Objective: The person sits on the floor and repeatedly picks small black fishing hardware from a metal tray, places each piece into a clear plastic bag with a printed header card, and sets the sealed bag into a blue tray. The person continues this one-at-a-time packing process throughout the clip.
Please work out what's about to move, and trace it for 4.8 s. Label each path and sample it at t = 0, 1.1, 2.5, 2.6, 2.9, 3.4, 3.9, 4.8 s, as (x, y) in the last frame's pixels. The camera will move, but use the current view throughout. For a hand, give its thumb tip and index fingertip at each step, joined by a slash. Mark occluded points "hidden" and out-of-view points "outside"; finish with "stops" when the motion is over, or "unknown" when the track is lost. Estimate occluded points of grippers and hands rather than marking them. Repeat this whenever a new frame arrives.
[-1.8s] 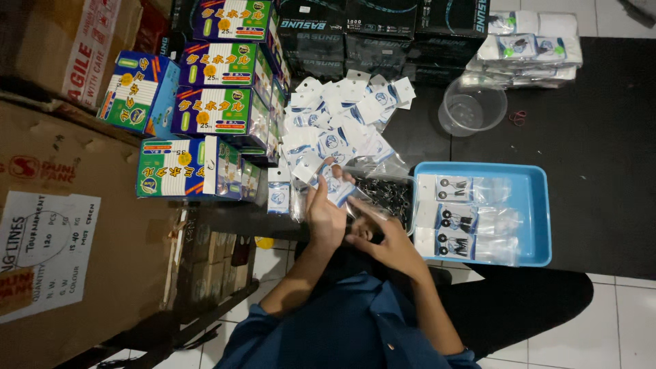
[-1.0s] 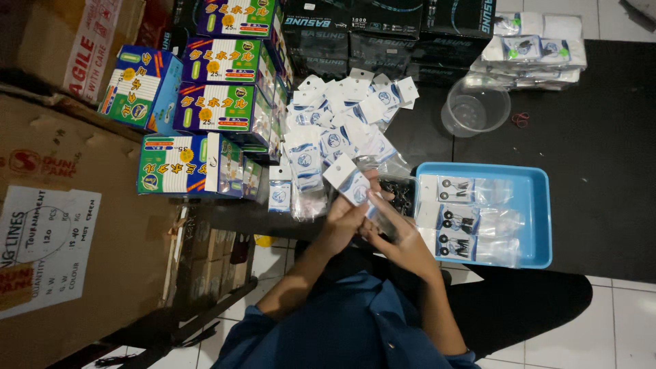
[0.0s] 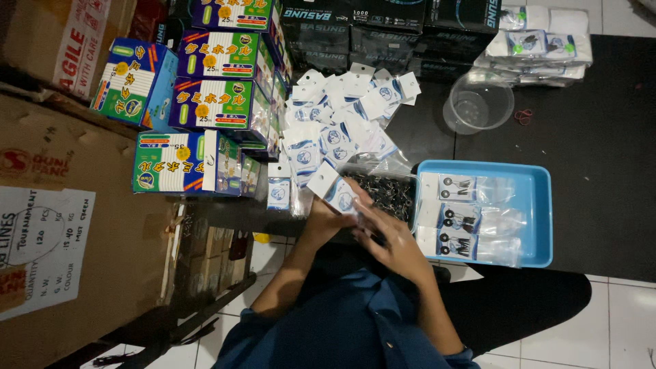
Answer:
clear plastic bag with blue and white header card: (345, 199) (323, 181) (346, 210) (346, 212) (350, 213) (364, 218) (363, 218) (316, 187)
small black fishing hardware with ring: hidden hidden (371, 218) (368, 218) (363, 219) (361, 219) (357, 221) (309, 192)
left hand: (364, 221)/(363, 193) (315, 185)/(321, 167) (353, 232)/(343, 181) (355, 231)/(349, 191) (364, 236)/(356, 204) (371, 237)/(369, 207) (369, 236)/(368, 206) (327, 199)/(308, 173)
right hand: (356, 239)/(354, 208) (365, 205)/(366, 192) (383, 224)/(390, 213) (381, 223)/(390, 213) (378, 223)/(398, 214) (367, 224)/(386, 200) (369, 224)/(381, 201) (364, 192)/(376, 185)

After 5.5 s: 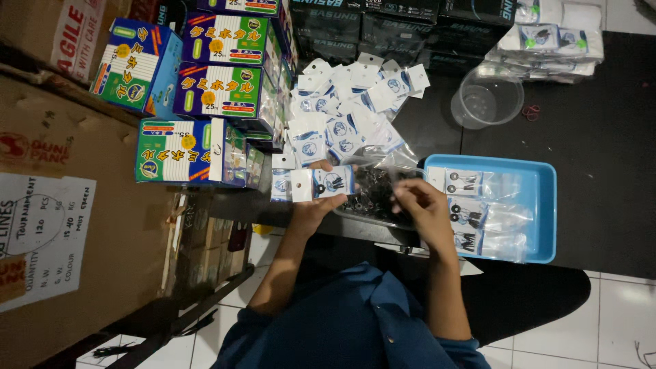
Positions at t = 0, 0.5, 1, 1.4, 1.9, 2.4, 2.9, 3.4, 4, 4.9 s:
clear plastic bag with blue and white header card: (336, 181) (359, 201) (372, 208) (379, 208) (380, 207) (382, 209) (384, 208) (385, 208) (389, 210) (412, 196)
small black fishing hardware with ring: (328, 187) (349, 205) (363, 213) (368, 213) (370, 212) (371, 214) (373, 213) (376, 213) (386, 215) (411, 200)
small black fishing hardware with ring: hidden (411, 210) (396, 202) (391, 202) (383, 201) (383, 203) (383, 202) (383, 204) (386, 205) (410, 191)
left hand: (359, 197)/(339, 169) (381, 224)/(366, 189) (381, 227)/(375, 195) (387, 228)/(386, 195) (390, 229)/(388, 192) (393, 229)/(392, 195) (400, 231)/(399, 194) (397, 228)/(396, 193) (389, 212)/(400, 193) (418, 201)/(427, 184)
right hand: (395, 193)/(393, 187) (412, 210)/(418, 194) (408, 209)/(426, 195) (405, 207)/(437, 199) (399, 205)/(417, 201) (394, 210)/(411, 208) (405, 219)/(410, 212) (398, 206)/(411, 205) (403, 212)/(411, 201) (494, 209)/(474, 192)

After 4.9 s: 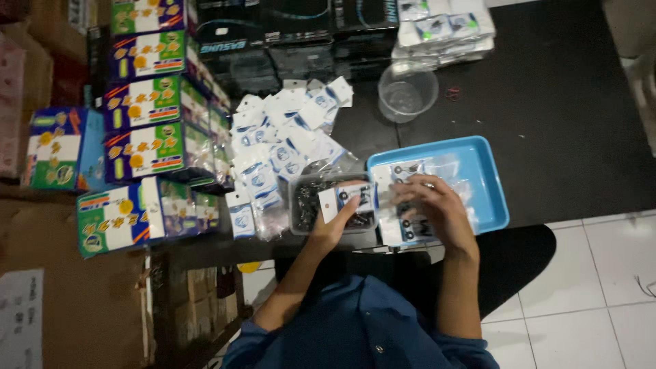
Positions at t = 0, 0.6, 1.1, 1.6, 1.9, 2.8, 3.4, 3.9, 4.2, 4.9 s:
clear plastic bag with blue and white header card: (358, 198) (421, 167) (414, 169) stops
clear plastic bag with blue and white header card: (242, 219) (242, 219) (242, 219) (241, 210) (240, 204) (280, 181) (300, 192) (298, 190) (316, 192) (279, 194)
small black fishing hardware with ring: (357, 202) (413, 172) (405, 176) (400, 178) stops
small black fishing hardware with ring: (353, 194) (412, 162) (405, 167) (398, 169) stops
left hand: (359, 202)/(364, 184) (390, 165)/(395, 148) (389, 173)/(390, 154) (258, 192)/(241, 182) (255, 195)/(239, 187) (283, 187)/(288, 175) (282, 185)/(302, 181) (282, 185)/(303, 175) (303, 187)/(328, 183) (282, 197)/(285, 179)
right hand: (426, 191)/(409, 179) (438, 168)/(437, 153) (433, 166)/(430, 154) (355, 220)/(351, 211) (309, 221)/(305, 212) (315, 211)/(317, 198) (336, 213)/(337, 209) (324, 242)/(318, 197) (325, 241)/(312, 199) (343, 213)/(347, 201)

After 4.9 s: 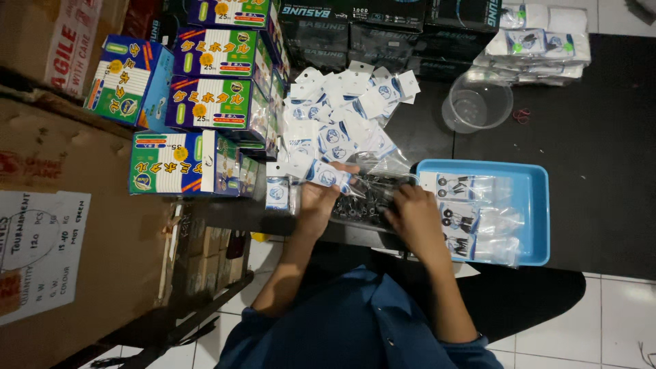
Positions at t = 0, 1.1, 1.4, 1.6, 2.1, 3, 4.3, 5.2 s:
clear plastic bag with blue and white header card: (333, 179) (337, 189) (352, 196) (357, 198) (368, 201) (370, 205) (368, 204) (324, 182)
small black fishing hardware with ring: hidden hidden (382, 203) (375, 202) (376, 207) (373, 213) (362, 210) (313, 188)
left hand: (341, 184)/(344, 167) (350, 204)/(351, 172) (370, 222)/(372, 184) (379, 221)/(376, 184) (391, 224)/(389, 191) (373, 233)/(372, 208) (384, 232)/(378, 205) (331, 198)/(330, 164)
right hand: (387, 213)/(393, 201) (410, 203)/(413, 201) (395, 211)/(401, 208) (391, 215)/(400, 208) (389, 208)/(416, 193) (386, 214)/(394, 200) (377, 215)/(389, 181) (371, 201)/(376, 194)

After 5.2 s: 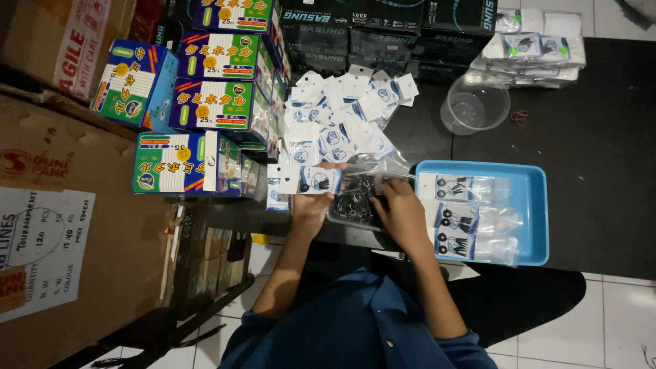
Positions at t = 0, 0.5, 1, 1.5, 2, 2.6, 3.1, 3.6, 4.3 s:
clear plastic bag with blue and white header card: (326, 180) (330, 181) (332, 181) (334, 181) (333, 180) (345, 193) (356, 201) (354, 201) (344, 197)
small black fishing hardware with ring: (315, 187) (319, 187) (321, 187) (323, 187) (321, 186) (334, 195) (345, 203) (344, 202) (334, 199)
left hand: (333, 196)/(332, 164) (340, 196)/(338, 166) (343, 195)/(340, 164) (344, 195)/(342, 165) (343, 194)/(341, 165) (372, 216)/(360, 179) (371, 225)/(367, 186) (366, 220)/(370, 189) (359, 221)/(358, 176)
right hand: (372, 201)/(378, 193) (377, 197)/(381, 193) (385, 200)/(386, 192) (394, 191)/(394, 185) (378, 201)/(388, 182) (394, 197)/(399, 187) (389, 201)/(391, 192) (382, 205)/(390, 190) (401, 199)/(410, 186)

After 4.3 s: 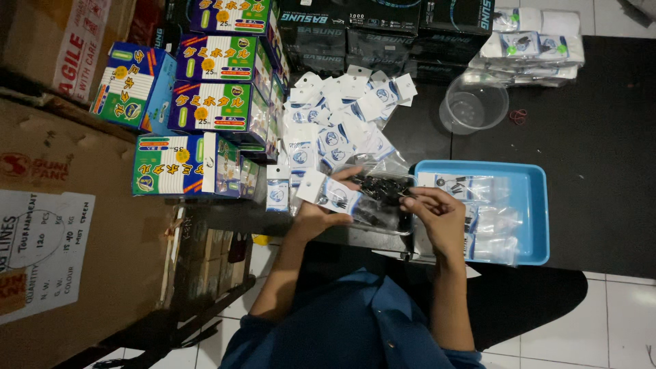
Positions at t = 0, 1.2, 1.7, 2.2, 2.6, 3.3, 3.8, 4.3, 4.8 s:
clear plastic bag with blue and white header card: (342, 199) (352, 202) (363, 204) (370, 202) (373, 205) (380, 210) (383, 210) (387, 212) (450, 195)
small black fishing hardware with ring: (332, 201) (340, 208) (352, 211) (360, 208) (363, 211) (371, 215) (375, 215) (378, 217) (438, 197)
small black fishing hardware with ring: (402, 195) (397, 205) (382, 204) (381, 198) (380, 201) (380, 206) (380, 206) (382, 206) (446, 186)
left hand: (358, 223)/(356, 178) (366, 226)/(361, 188) (382, 231)/(380, 191) (388, 224)/(385, 186) (381, 205)/(389, 187) (389, 208)/(396, 196) (389, 205)/(395, 198) (397, 213)/(399, 202) (456, 193)/(445, 174)
right hand: (400, 200)/(408, 188) (404, 211)/(410, 203) (394, 211)/(411, 199) (394, 205)/(415, 196) (393, 210)/(418, 198) (393, 213)/(412, 187) (393, 212)/(405, 188) (397, 215)/(407, 193) (471, 202)/(482, 181)

